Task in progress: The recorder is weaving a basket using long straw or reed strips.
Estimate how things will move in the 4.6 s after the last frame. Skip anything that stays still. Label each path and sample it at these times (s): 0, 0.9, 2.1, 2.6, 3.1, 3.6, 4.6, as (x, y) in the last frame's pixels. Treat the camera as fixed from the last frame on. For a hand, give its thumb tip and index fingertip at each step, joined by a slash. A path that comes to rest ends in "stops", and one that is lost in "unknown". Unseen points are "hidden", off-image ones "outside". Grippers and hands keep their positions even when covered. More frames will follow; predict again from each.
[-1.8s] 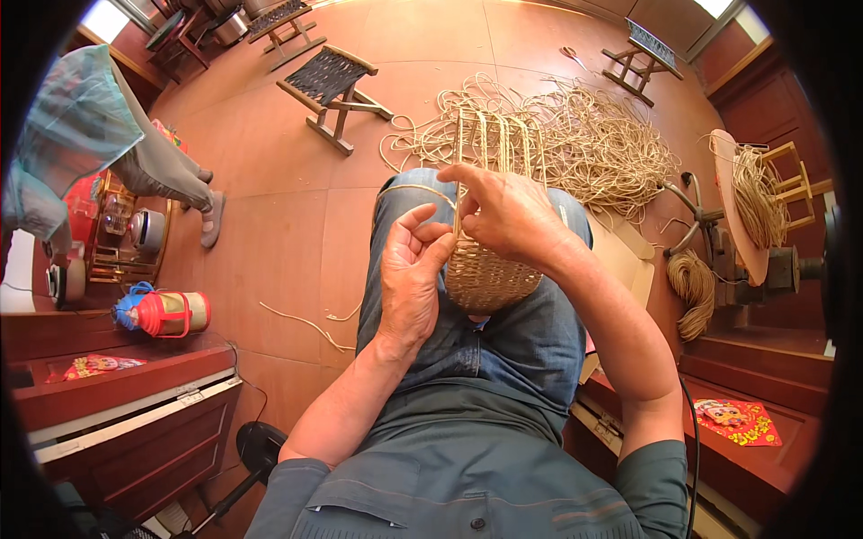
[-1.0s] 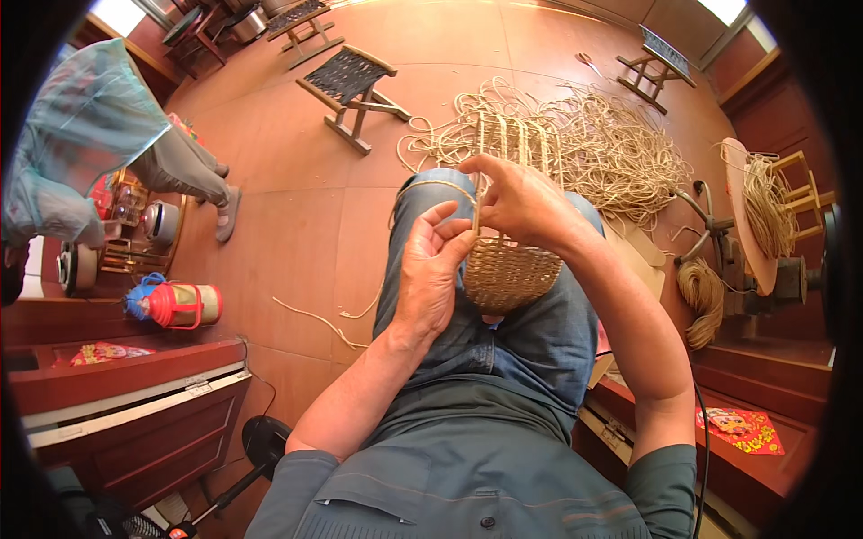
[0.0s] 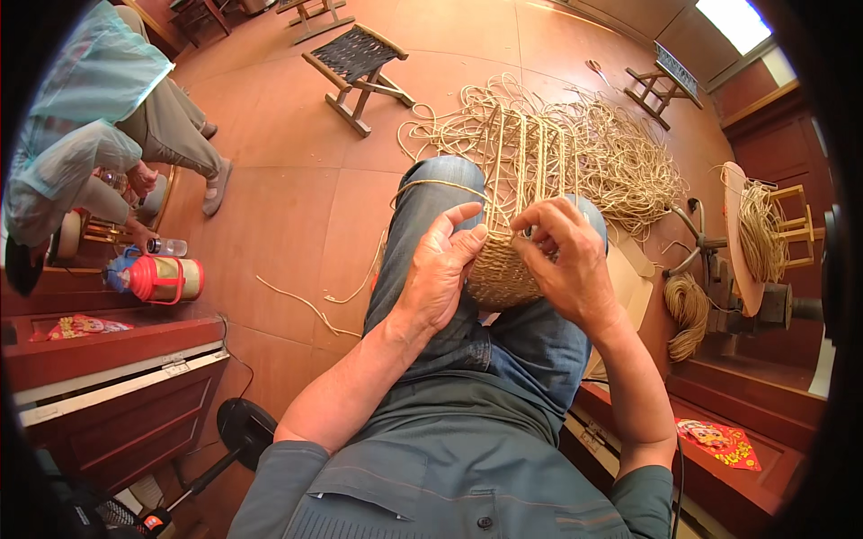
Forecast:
long straw weaving strand: (429, 182) (428, 182) (434, 185) (418, 189) (402, 260) (463, 225) (436, 187)
left hand: (480, 226)/(478, 206) (477, 227)/(483, 210) (489, 246)/(481, 222) (257, 170)/(268, 189) (319, 219)/(315, 203) (461, 227)/(454, 224) (478, 214)/(470, 199)
right hand: (525, 241)/(523, 228) (516, 250)/(518, 240) (496, 238)/(499, 225) (656, 226)/(668, 214) (649, 221)/(651, 219) (501, 234)/(508, 225) (509, 225)/(512, 202)

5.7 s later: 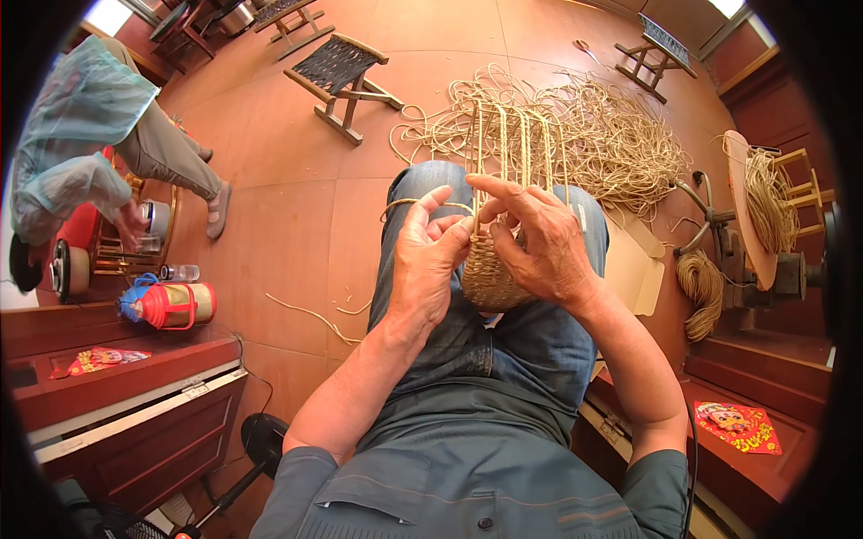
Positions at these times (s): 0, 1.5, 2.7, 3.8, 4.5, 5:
long straw weaving strand: (409, 202) (407, 181) (426, 175) (430, 174) (431, 173) (424, 203)
left hand: (473, 219)/(448, 191) (483, 194)/(464, 159) (464, 235)/(470, 228) (465, 235)/(467, 230) (460, 236)/(463, 224) (447, 230)/(457, 226)
right hand: (500, 225)/(474, 180) (505, 237)/(472, 188) (498, 243)/(482, 186) (505, 255)/(509, 235) (497, 250)/(499, 238) (506, 241)/(507, 229)

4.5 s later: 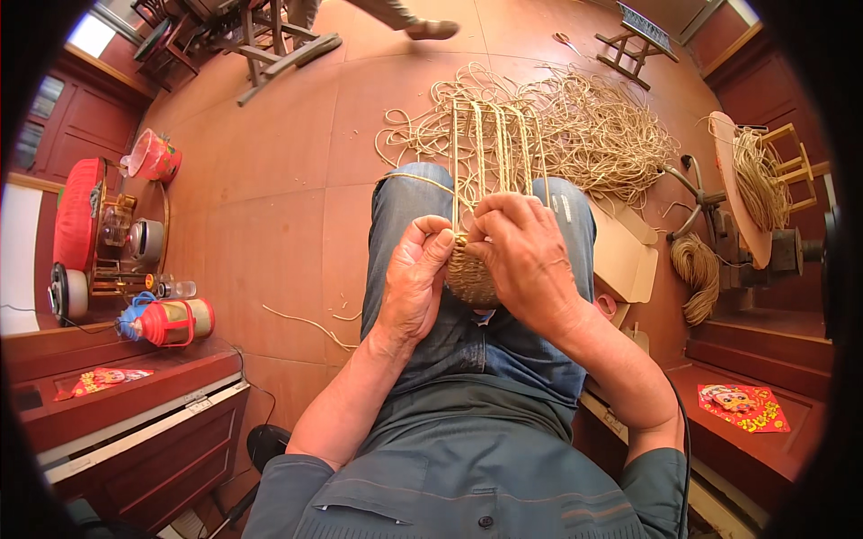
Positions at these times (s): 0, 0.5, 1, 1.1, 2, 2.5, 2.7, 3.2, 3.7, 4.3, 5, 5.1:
partly woven straw basket: (488, 216) (491, 216) (505, 217) (505, 217) (508, 219) stops
long straw weaving strand: (411, 175) (406, 205) (597, 234) (599, 236) (483, 315) (409, 295) (400, 301) (408, 374) (399, 372) (407, 364) stops
left hand: (444, 234)/(447, 223) (432, 230)/(441, 225) (471, 238)/(471, 228) (479, 242)/(480, 232) (366, 314)/(370, 334) (488, 298)/(506, 308) (494, 314)/(508, 313) (453, 262)/(454, 255) (456, 250)/(450, 250) (475, 241)/(471, 240) stops
right hand: (481, 246)/(483, 234) (489, 237)/(490, 224) (712, 204)/(711, 204) (732, 210)/(729, 210) (601, 278)/(607, 277) (429, 401)/(452, 395) (427, 404)/(446, 396) (550, 259)/(563, 232) (515, 242)/(504, 213) (513, 250)/(500, 211) stops

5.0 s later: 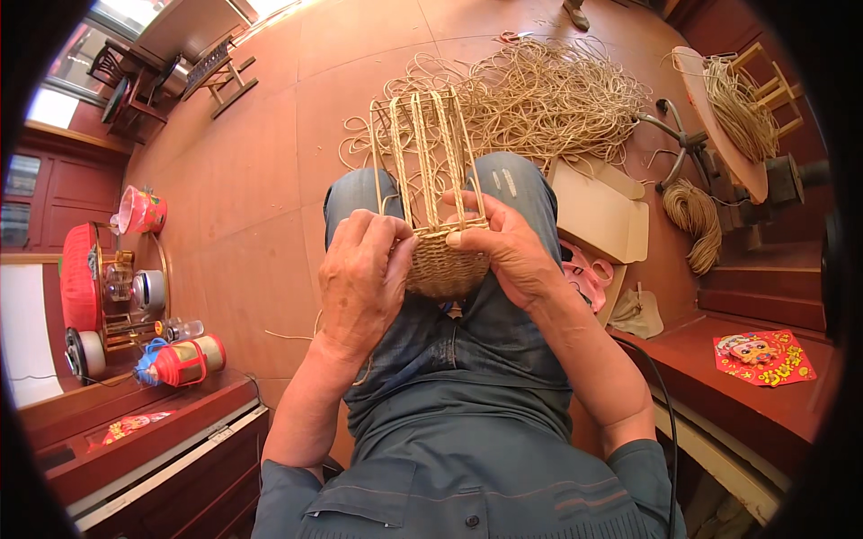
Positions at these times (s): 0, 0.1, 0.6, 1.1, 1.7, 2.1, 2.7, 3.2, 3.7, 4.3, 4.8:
partly woven straw basket: (434, 209) (435, 208) (435, 205) (436, 202) (438, 201) (436, 202) (435, 201) (440, 198) stops
long straw weaving strand: (365, 375) (365, 374) (372, 376) (505, 217) (509, 234) (450, 191) (465, 227) (473, 226) stops
left hand: (407, 241)/(403, 238) (412, 241)/(407, 237) (438, 237)/(435, 228) (488, 241)/(486, 204) (474, 236)/(478, 221) (441, 218)/(442, 207) (435, 245)/(445, 229) (446, 249)/(464, 224) (445, 253)/(470, 223) (458, 232)/(473, 217) (452, 239)/(474, 219)
right hand: (453, 240)/(443, 198) (453, 239)/(443, 197) (453, 243)/(451, 195) (471, 244)/(461, 193) (480, 244)/(469, 197) (477, 225)/(472, 192) (475, 226)/(470, 195) (487, 224)/(471, 200) (483, 223)/(463, 206) (478, 223)/(451, 211) (476, 224)/(451, 212)

